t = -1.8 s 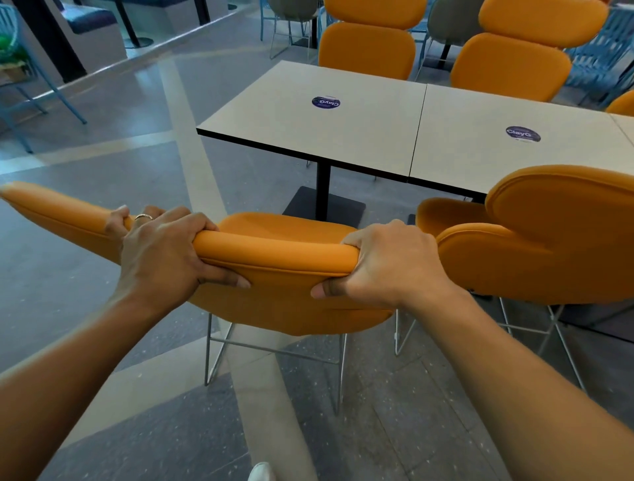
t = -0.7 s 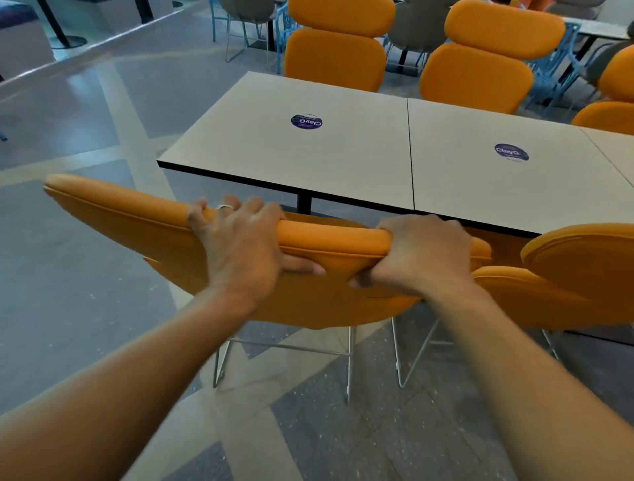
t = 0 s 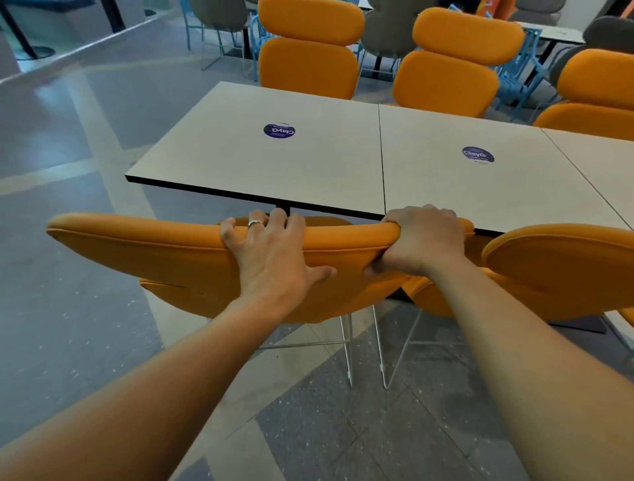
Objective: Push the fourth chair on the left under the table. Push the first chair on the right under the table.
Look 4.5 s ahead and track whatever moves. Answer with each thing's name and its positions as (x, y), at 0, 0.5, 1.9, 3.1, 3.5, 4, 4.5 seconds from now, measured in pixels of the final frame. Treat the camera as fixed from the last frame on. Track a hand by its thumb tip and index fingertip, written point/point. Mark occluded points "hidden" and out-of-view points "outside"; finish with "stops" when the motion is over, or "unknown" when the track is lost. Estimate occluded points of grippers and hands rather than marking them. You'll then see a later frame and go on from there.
orange padded chair: (272, 270) (285, 270) (237, 274) (264, 235) (250, 236) stops
left hand: (341, 262)/(304, 223) (210, 271)/(184, 222) (95, 246)/(70, 205) (168, 176)/(152, 145) (122, 116)/(129, 125) (71, 96)/(67, 102) (30, 87)/(28, 92)
right hand: (362, 265)/(380, 233) (292, 261)/(331, 236) (152, 264)/(226, 246) (215, 182)/(262, 177) (156, 130)/(184, 141) (105, 112)/(122, 114) (71, 107)/(90, 111)

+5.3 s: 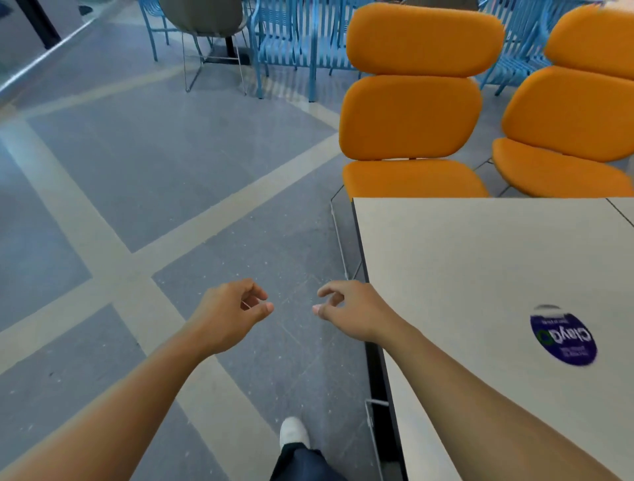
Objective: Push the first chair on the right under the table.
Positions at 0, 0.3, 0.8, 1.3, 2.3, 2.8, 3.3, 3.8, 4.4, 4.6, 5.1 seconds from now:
orange padded chair: (414, 104) (414, 104) (414, 104) (414, 104) (400, 98) (393, 80) (404, 72) (409, 57) (413, 50) (415, 50) (427, 64)
left hand: (272, 304)/(264, 302) (265, 213)/(259, 213) (249, 116)/(247, 119) (287, 65)/(286, 66) (369, 24)/(369, 27) (403, 8)/(408, 10) (437, 3)/(445, 8) (433, 0)/(432, 18) (442, 9)/(439, 18) (444, 11)/(441, 17) (455, 23)/(451, 34)
right hand: (313, 308)/(317, 297) (299, 218)/(304, 213) (277, 119)/(286, 121) (330, 67)/(335, 72) (409, 1)/(423, 18) (403, 5)/(414, 13) (405, 9)/(421, 11) outside/(398, 23) (403, 3)/(394, 15) (404, 6)/(395, 18) (412, 24)/(404, 33)

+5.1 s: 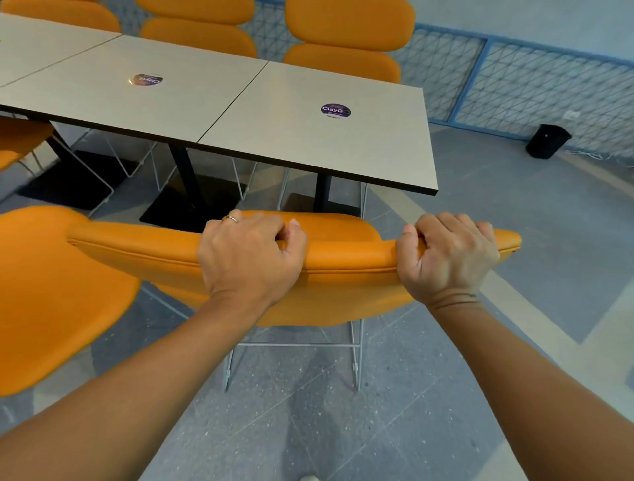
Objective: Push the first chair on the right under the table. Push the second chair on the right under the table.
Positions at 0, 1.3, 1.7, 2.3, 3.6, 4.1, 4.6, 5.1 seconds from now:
orange padded chair: (317, 278) (264, 248) (297, 216) (320, 171) (315, 198) stops
left hand: (289, 218)/(276, 247) (225, 182)/(207, 215) (265, 157)/(257, 184) (288, 116)/(279, 144) (113, 276)/(112, 260) outside unknown
right hand: (417, 219)/(423, 239) (346, 207)/(356, 239) (375, 173)/(382, 198) (379, 133)/(385, 150) (192, 307)/(203, 309) outside outside outside

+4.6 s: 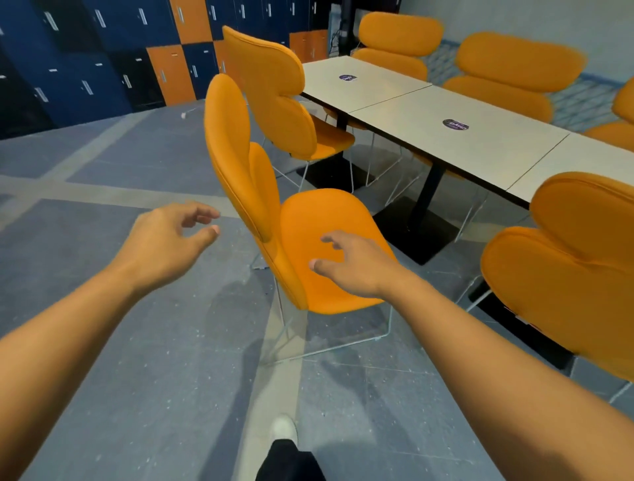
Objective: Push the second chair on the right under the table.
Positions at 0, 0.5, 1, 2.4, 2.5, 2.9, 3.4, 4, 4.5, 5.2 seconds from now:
orange padded chair: (272, 213) (272, 213) (279, 220) (336, 208) (343, 207) (365, 199) (380, 190) (391, 181) (406, 178) (407, 175)
left hand: (218, 223)/(218, 212) (214, 108)/(211, 97) (223, 120)/(234, 132) (315, 105)/(308, 126) (327, 103)/(319, 123) (352, 98)/(337, 113) (371, 86)/(357, 101) (396, 83)/(383, 97) (413, 84)/(402, 96) (415, 90)/(408, 102)
right hand: (310, 258)/(320, 230) (246, 133)/(263, 137) (199, 140)/(230, 150) (362, 131)/(360, 154) (376, 131)/(373, 152) (397, 126)/(395, 142) (417, 111)/(417, 130) (444, 105)/(444, 121) (462, 102)/(463, 116) (459, 102)/(459, 124)

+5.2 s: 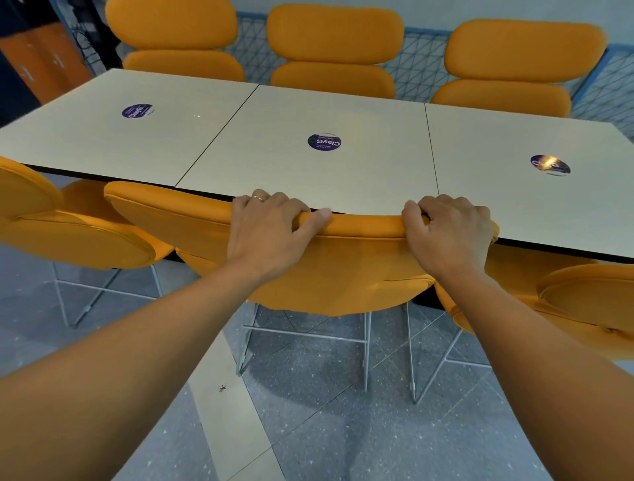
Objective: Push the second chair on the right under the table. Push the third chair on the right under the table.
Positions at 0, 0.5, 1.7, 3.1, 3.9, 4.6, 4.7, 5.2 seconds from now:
orange padded chair: (322, 258) (320, 256) (279, 265) stops
orange padded chair: (59, 226) (59, 226) (59, 226) (66, 215) (83, 226) (82, 225) (84, 225) (87, 219)
left hand: (326, 208)/(308, 213) (254, 241)/(255, 206) outside outside outside outside outside outside
right hand: (414, 201)/(417, 225) (346, 243)/(370, 208) outside outside outside outside outside outside

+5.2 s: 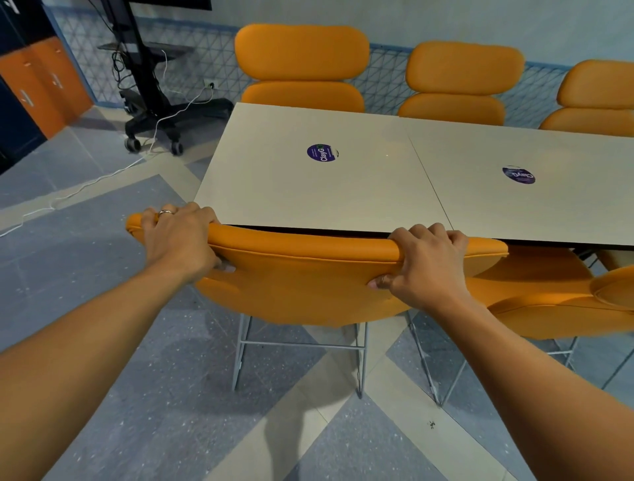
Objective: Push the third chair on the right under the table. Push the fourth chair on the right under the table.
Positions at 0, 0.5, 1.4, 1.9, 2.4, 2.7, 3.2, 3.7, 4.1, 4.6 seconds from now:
orange padded chair: (309, 276) (315, 273) (315, 276) (310, 292) (310, 292) (310, 292) (310, 292) hidden hidden hidden
left hand: (238, 266)/(218, 235) (255, 268)/(231, 235) (256, 276)/(238, 229) (190, 208)/(189, 209) (24, 205)/(25, 200) (23, 193)/(26, 188) (88, 139)/(90, 137) (124, 91)/(125, 91) (145, 62)/(148, 64) (185, 38)/(189, 39)
right hand: (365, 280)/(391, 243) (380, 278)/(404, 241) (383, 280)/(404, 240) (283, 223)/(290, 221) (107, 177)/(131, 177) (84, 165)/(110, 167) (129, 141)/(145, 145) (156, 95)/(170, 101) (172, 66)/(183, 71) (211, 13)/(219, 25)

